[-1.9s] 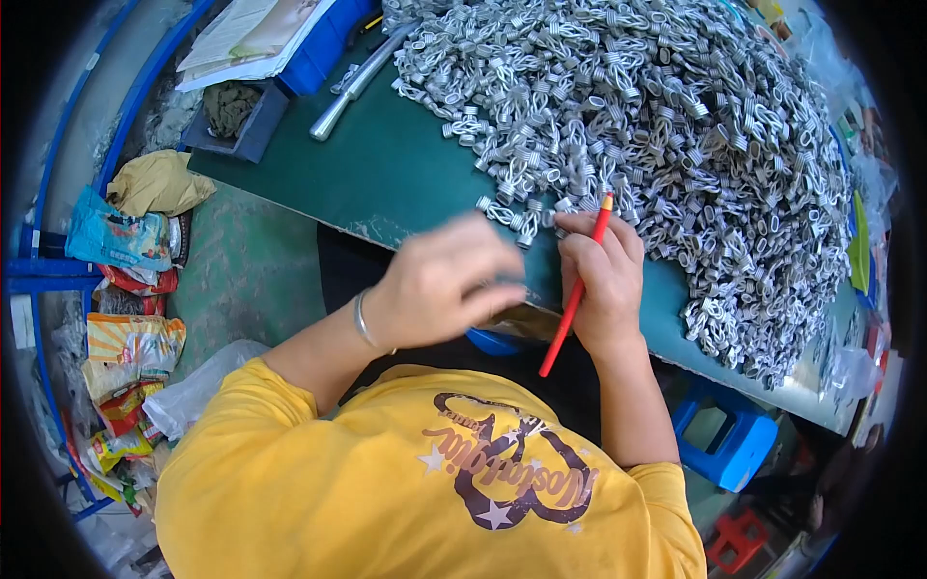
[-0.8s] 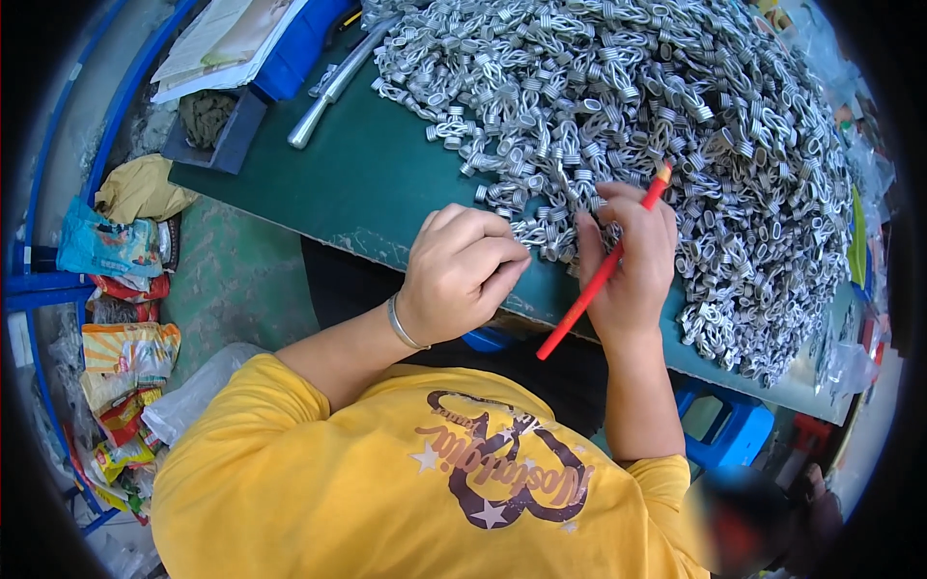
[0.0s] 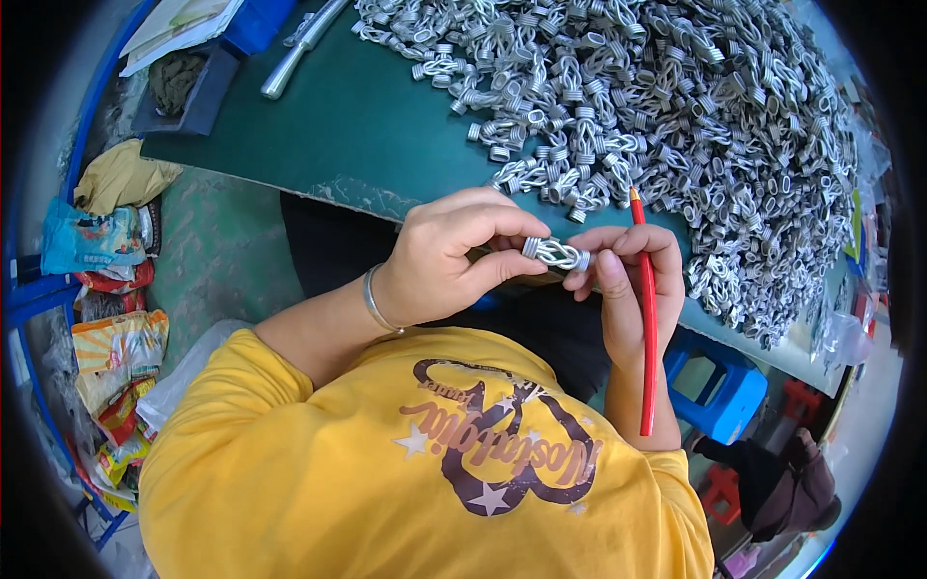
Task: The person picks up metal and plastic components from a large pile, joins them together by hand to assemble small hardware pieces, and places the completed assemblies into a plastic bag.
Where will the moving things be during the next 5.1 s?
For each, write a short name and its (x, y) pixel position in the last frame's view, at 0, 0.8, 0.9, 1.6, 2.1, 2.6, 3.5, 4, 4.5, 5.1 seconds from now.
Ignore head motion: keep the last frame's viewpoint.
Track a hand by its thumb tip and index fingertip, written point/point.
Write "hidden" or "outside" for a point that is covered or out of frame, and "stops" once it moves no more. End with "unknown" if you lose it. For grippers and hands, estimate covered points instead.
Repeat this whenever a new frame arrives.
red pencil: (647, 311) (643, 343) (641, 339) (638, 313) (630, 312) (613, 259) hidden hidden hidden hidden
silver knot-shaped metal piece: (556, 255) (573, 292) (575, 290) (570, 257) (568, 262) (570, 228) stops
left hand: (531, 264)/(537, 229) (544, 295)/(559, 264) (546, 294)/(560, 264) (541, 269)/(545, 241) (551, 268)/(553, 244) (553, 236)/(557, 214) unknown
right hand: (605, 251)/(618, 244) (601, 294)/(624, 287) (599, 292)/(625, 284) (582, 275)/(624, 262) (583, 263)/(608, 260) (597, 216)/(612, 208) unknown

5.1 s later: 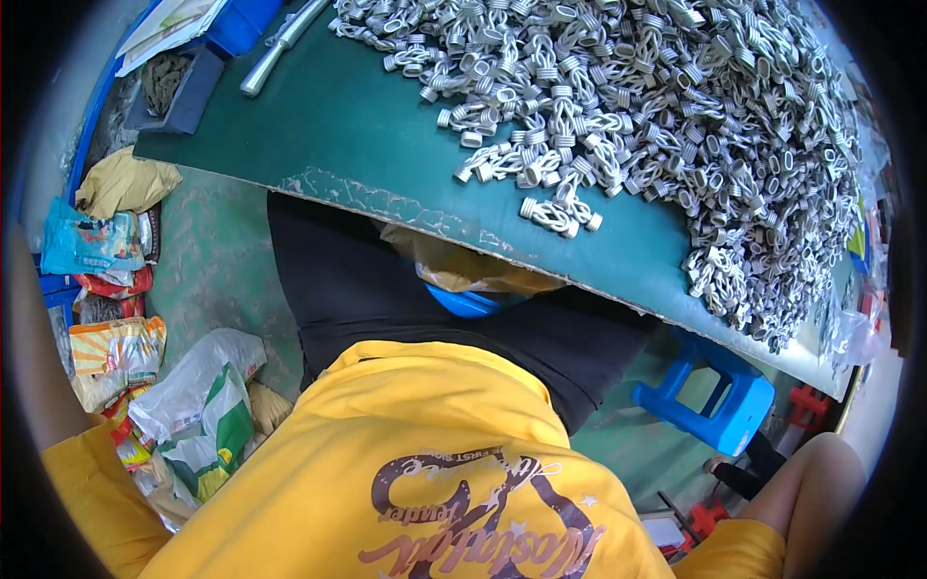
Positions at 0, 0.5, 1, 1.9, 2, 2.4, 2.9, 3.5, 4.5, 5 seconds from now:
red pencil: hidden hidden (718, 327) (613, 288) (613, 287) (625, 288) (644, 351) (585, 260) (641, 329) (632, 337)
silver knot-shaped metal piece: hidden hidden hidden hidden hidden hidden (579, 270) (538, 214) (554, 262) (555, 266)
left hand: (394, 249)/(399, 217) (142, 347)/(153, 240) unknown

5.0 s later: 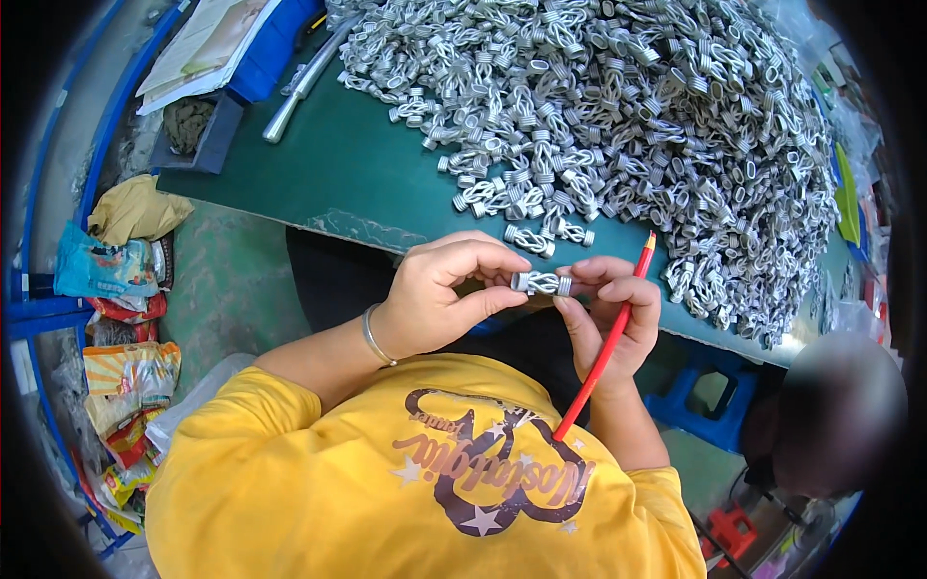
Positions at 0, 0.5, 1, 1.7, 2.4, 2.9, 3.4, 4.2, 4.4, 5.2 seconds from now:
red pencil: (611, 340) (602, 348) (611, 353) (608, 332) (601, 338) (591, 316) (571, 304) (598, 345) (593, 351) (583, 321)
silver knot-shaped metal piece: (529, 240) (529, 240) (529, 240) (529, 240) (529, 240) (529, 240) (533, 252) (544, 290) (543, 296) (495, 307)
silver knot-shaped metal piece: (540, 284) (535, 289) (509, 328) hidden hidden hidden hidden hidden hidden hidden
silver knot-shaped metal piece: (574, 232) (574, 232) (574, 232) (555, 278) (546, 289) (490, 325) hidden hidden hidden hidden
left hand: (514, 293)/(522, 267) (509, 298)/(516, 272) (487, 324)/(493, 311) (522, 300)/(534, 273) (514, 304)/(520, 274) (470, 328)/(474, 319) (496, 277)/(499, 247) (518, 302)/(520, 272) (515, 311)/(517, 283) (485, 321)/(473, 312)
right hand: (559, 301)/(599, 290) (552, 308)/(597, 297) (574, 299)/(601, 307) (574, 292)/(613, 297) (564, 303)/(603, 299) (573, 274)/(599, 280) (551, 273)/(580, 273) (553, 316)/(612, 312) (548, 321)/(611, 318) (557, 275)/(592, 284)

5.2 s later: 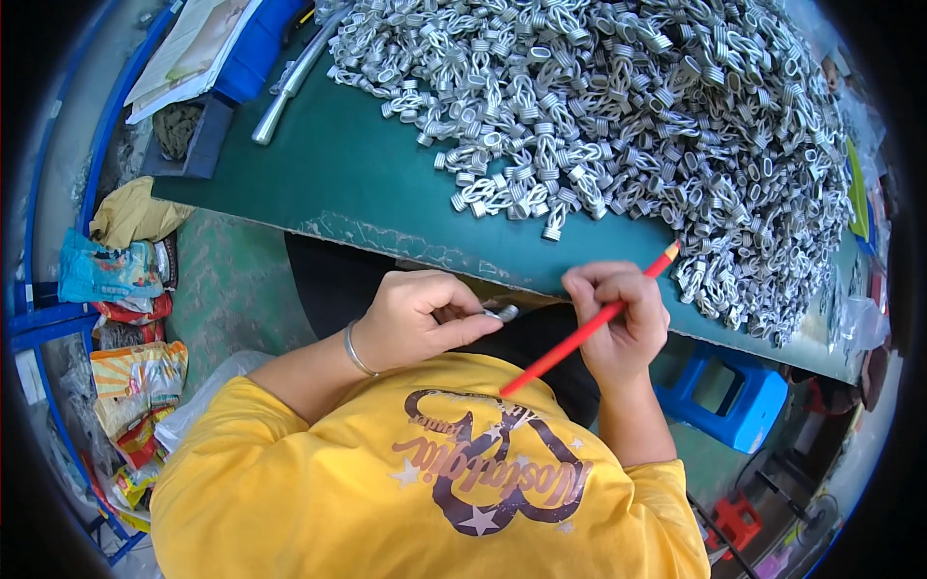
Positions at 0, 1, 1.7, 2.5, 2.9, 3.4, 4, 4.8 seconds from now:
red pencil: (591, 326) (598, 340) (607, 264) (607, 328) (615, 346) (610, 301) (615, 307) (607, 361)
silver knot-shaped metal piece: (556, 220) (549, 292) hidden hidden hidden hidden hidden hidden
silver knot-shaped metal piece: (591, 198) (591, 198) (593, 200) (549, 269) (564, 282) (489, 349) hidden hidden
silver knot-shaped metal piece: hidden hidden hidden (588, 199) (588, 199) (588, 199) (570, 226) (538, 290)
left hand: (489, 325)/(476, 315) (522, 307)/(535, 278) (473, 318)/(483, 281) (513, 273)/(523, 246) (529, 286)/(534, 259) (464, 340)/(477, 326) (496, 301)/(512, 275) (510, 287)/(520, 261)
right hand: (564, 277)/(600, 287) (570, 303)/(610, 303) (598, 229)/(621, 231) (567, 281)/(606, 277) (575, 308)/(636, 308) (603, 249)/(624, 263) (599, 245)/(628, 256) (568, 312)/(619, 324)

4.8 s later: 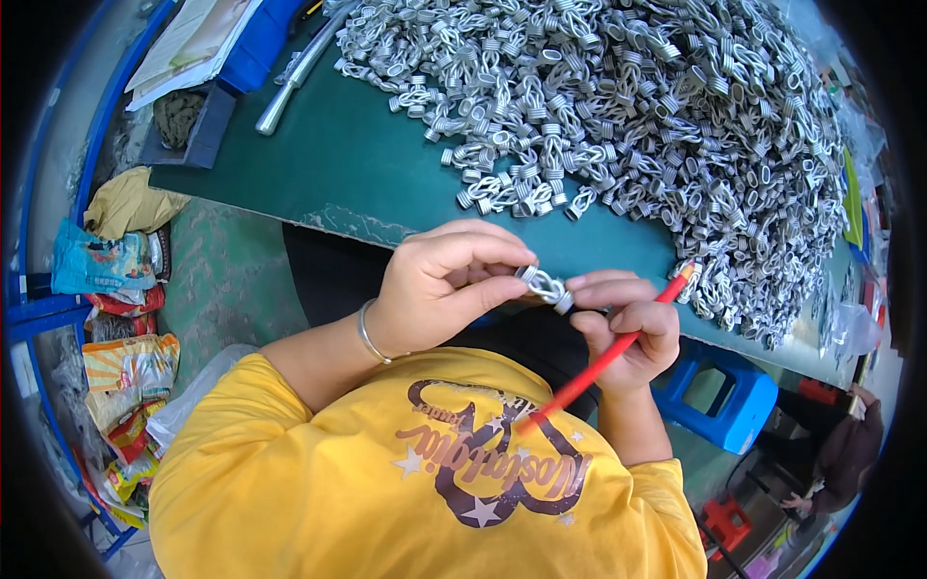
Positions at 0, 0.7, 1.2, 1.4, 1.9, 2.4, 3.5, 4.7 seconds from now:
red pencil: (607, 358) (602, 296) (606, 342) (602, 340) (594, 314) (581, 260) (603, 344) (612, 330)
silver knot-shaped metal piece: (581, 203) (584, 221) (545, 287) (552, 285) (488, 329) hidden hidden hidden
silver knot-shaped metal piece: hidden hidden (555, 186) (555, 186) (555, 186) (564, 192) (559, 285) hidden
silver knot-shaped metal piece: hidden hidden hidden hidden hidden hidden (563, 194) (571, 272)
left hand: (514, 284)/(525, 258) (499, 309)/(510, 288) (519, 301)/(527, 268) (521, 304)/(529, 272) (462, 322)/(472, 308) (482, 319)/(496, 290) (529, 288)/(538, 257) (524, 282)/(537, 254)
right hand: (570, 310)/(620, 322) (598, 233)/(619, 250) (570, 292)/(605, 293) (571, 298)/(617, 298) (578, 255)/(605, 273) (577, 226)/(595, 230) (566, 310)/(634, 312) (582, 285)/(616, 288)

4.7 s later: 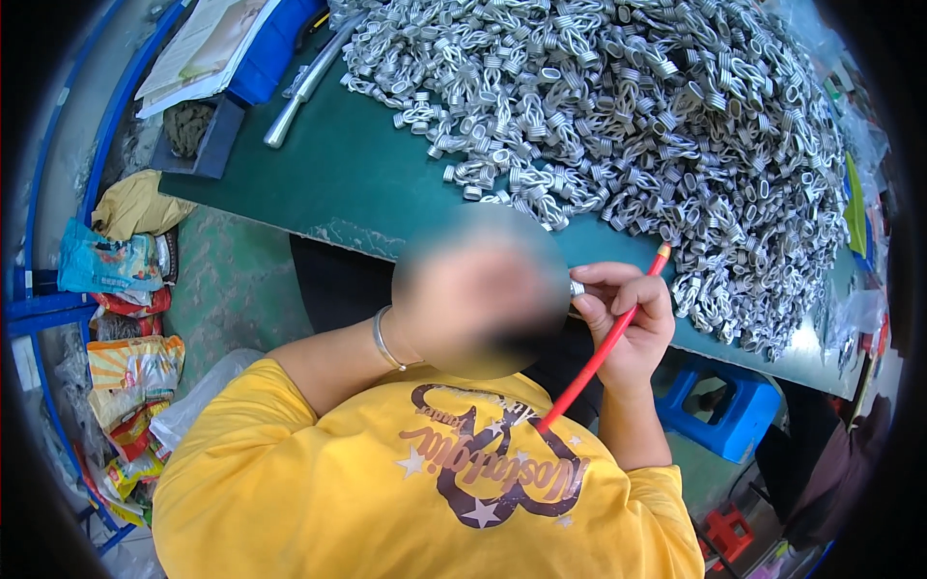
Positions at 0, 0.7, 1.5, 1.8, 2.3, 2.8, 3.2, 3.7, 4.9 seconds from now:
red pencil: (608, 343) (574, 275) (594, 336) (597, 347) (557, 274) (618, 343) (600, 351) (588, 266) (595, 343)
silver knot-shaped metal piece: (550, 211) (545, 214) (540, 287) (546, 292) (484, 306) hidden hidden hidden hidden
silver knot-shaped metal piece: hidden hidden (535, 217) (535, 217) (535, 217) (552, 276) (555, 294) (480, 326) hidden
silver knot-shaped metal piece: hidden hidden hidden hidden hidden hidden hidden (575, 210) (541, 288)
left hand: (522, 296)/(535, 268) (487, 322)/(502, 296) (512, 296)/(522, 267) (515, 296)/(524, 270) (464, 327)/(478, 297) (516, 297)/(524, 254) (514, 302)/(525, 276) (458, 331)/(469, 313) (511, 296)/(522, 265)
right hand: (579, 299)/(613, 302) (564, 241)/(585, 246) (566, 285)/(599, 285) (555, 313)/(612, 318) (539, 251)/(565, 249) (586, 282)/(616, 286) (572, 309)/(619, 316) (580, 237)/(598, 240) (571, 294)/(603, 288)

